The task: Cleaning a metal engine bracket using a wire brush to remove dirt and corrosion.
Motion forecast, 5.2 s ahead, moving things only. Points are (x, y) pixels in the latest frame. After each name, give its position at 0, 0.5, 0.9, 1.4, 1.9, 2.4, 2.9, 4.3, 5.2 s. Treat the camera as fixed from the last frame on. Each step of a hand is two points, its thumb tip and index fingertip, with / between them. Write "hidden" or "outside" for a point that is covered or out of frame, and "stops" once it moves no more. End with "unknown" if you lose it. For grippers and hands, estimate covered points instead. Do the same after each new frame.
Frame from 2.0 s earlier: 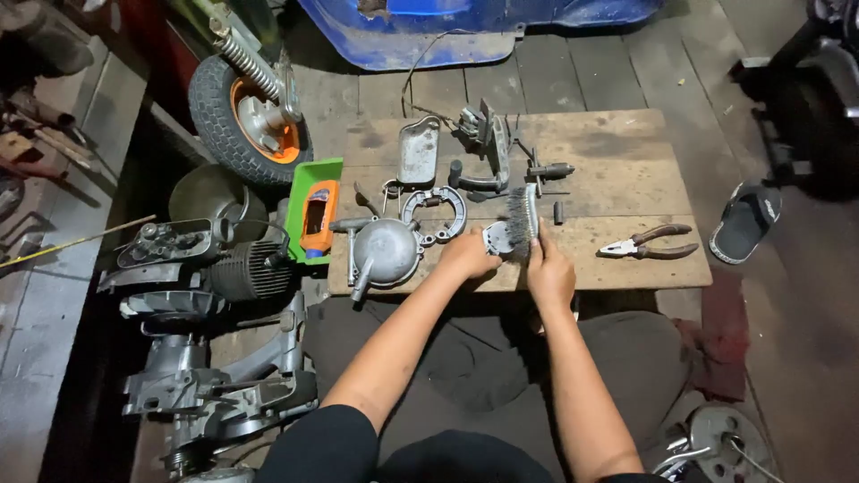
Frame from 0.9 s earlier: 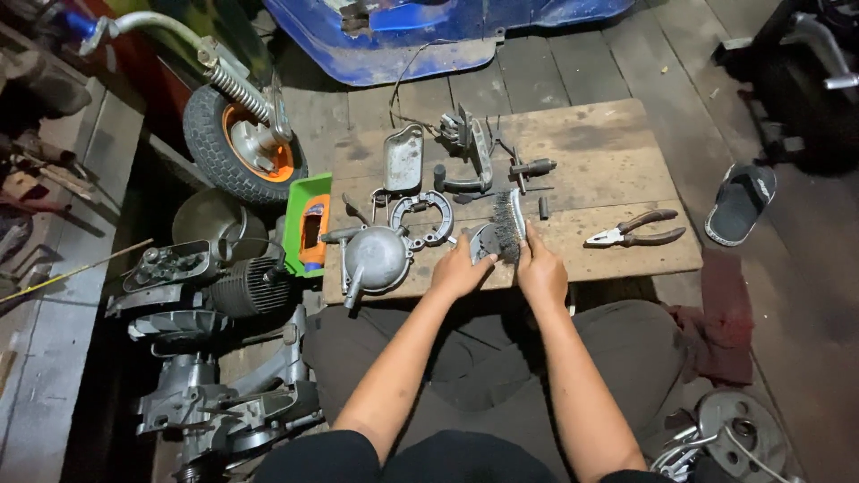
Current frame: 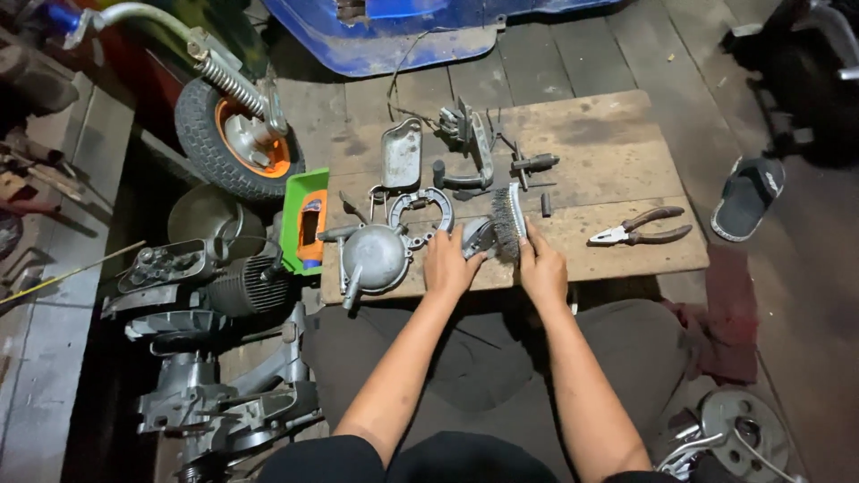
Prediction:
white-handled wire brush: (513, 219) (503, 221) (512, 214) (507, 220) (490, 229) (500, 220) (520, 221) (490, 221) (505, 207)
left hand: (485, 258)/(460, 227) (487, 264)/(464, 231) (487, 267)/(473, 248) stops
right hand: (523, 245)/(524, 223) (517, 248)/(515, 225) (523, 242)/(525, 223) (520, 245)/(522, 232) (507, 249)/(508, 236) (511, 241)/(513, 228) (527, 243)/(530, 229) (505, 239)/(506, 227) (514, 231)/(518, 207)

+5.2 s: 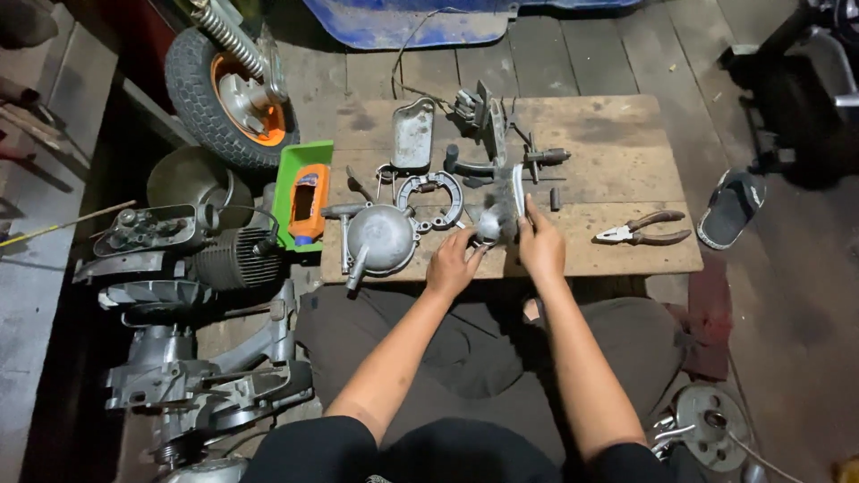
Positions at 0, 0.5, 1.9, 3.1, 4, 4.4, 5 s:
white-handled wire brush: (514, 200) (505, 218) (503, 215) (506, 218) (507, 228) (504, 227) (503, 214)
right hand: (521, 224)/(526, 201) (516, 247)/(512, 221) (512, 242)/(512, 218) (510, 250)/(514, 224) (513, 258)/(515, 231) (508, 256)/(511, 229) (510, 243)/(514, 217)

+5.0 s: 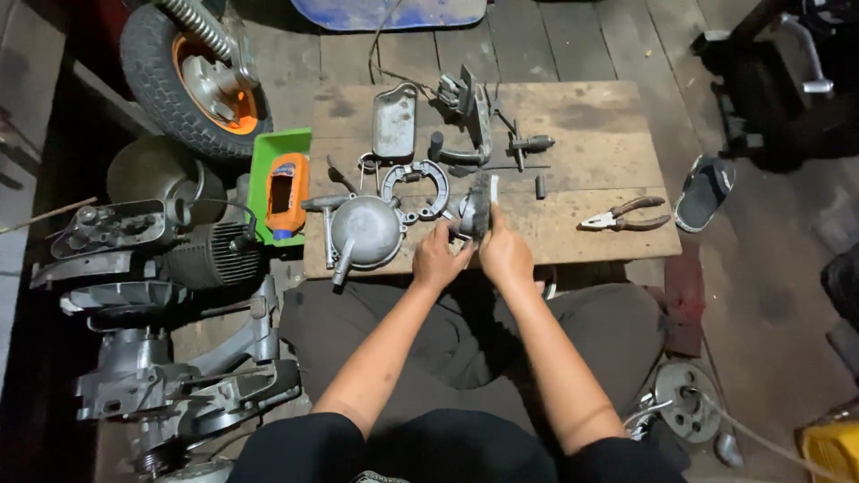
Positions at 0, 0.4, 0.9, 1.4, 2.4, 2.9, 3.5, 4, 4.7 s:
white-handled wire brush: (486, 205) (492, 215) (486, 216) (483, 219) (481, 212) (486, 217) stops
right hand: (494, 234)/(496, 208) (498, 243)/(501, 215) (496, 244)/(498, 218) (494, 249)/(492, 223) (492, 237)/(492, 215) (495, 245)/(495, 223) (490, 271)/(499, 234) (489, 260)/(495, 220) (493, 266)/(497, 230)

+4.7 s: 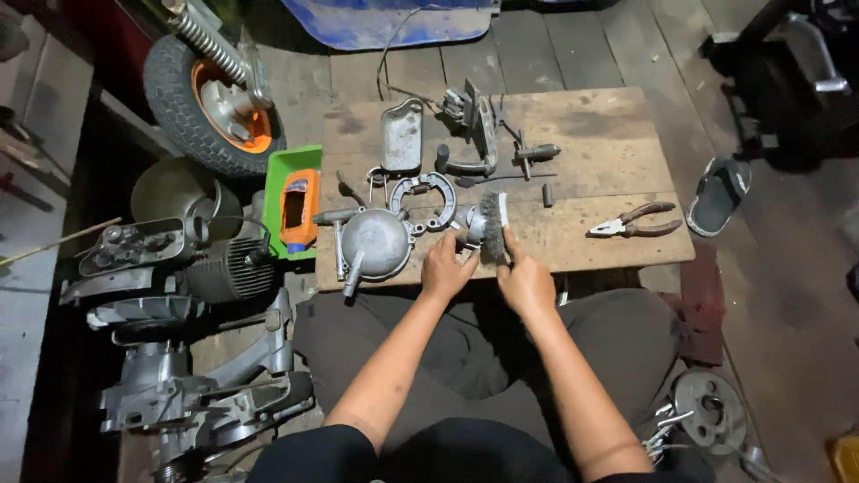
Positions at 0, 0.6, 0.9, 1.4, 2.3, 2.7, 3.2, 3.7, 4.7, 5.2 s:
white-handled wire brush: (498, 224) (494, 212) (494, 215) (498, 218) (501, 219) (515, 227) (497, 212) (489, 223) (490, 218) (494, 226)
right hand: (503, 271)/(506, 234) (501, 256)/(504, 220) (499, 258)/(503, 223) (501, 259)/(504, 224) (507, 262)/(509, 226) (519, 264)/(523, 231) (503, 252)/(504, 218) (495, 268)/(497, 228) (497, 258)/(499, 223) (500, 268)/(505, 231)

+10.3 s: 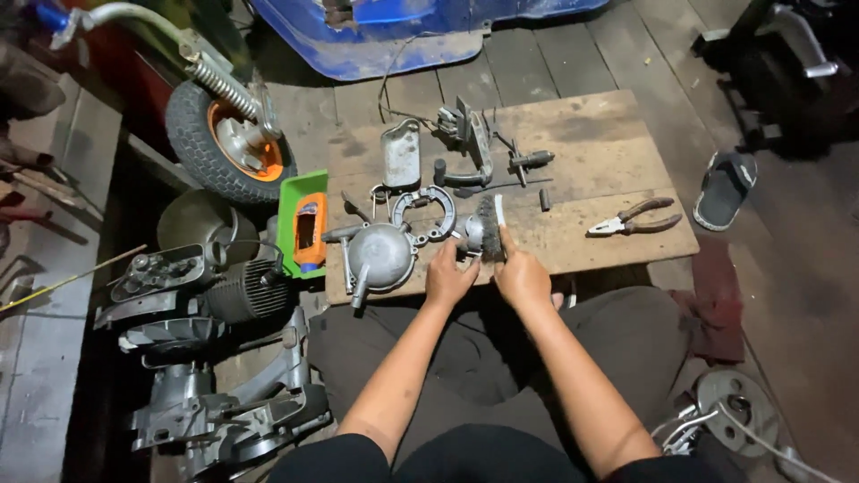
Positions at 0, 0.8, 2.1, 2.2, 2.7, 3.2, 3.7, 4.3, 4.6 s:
right hand: (503, 265)/(503, 228) (507, 269)/(510, 232) (507, 278)/(511, 240) (505, 272)/(509, 234) (507, 270)/(511, 235) (506, 271)/(509, 236) (500, 271)/(503, 236) (509, 282)/(512, 244) (504, 271)/(506, 235)

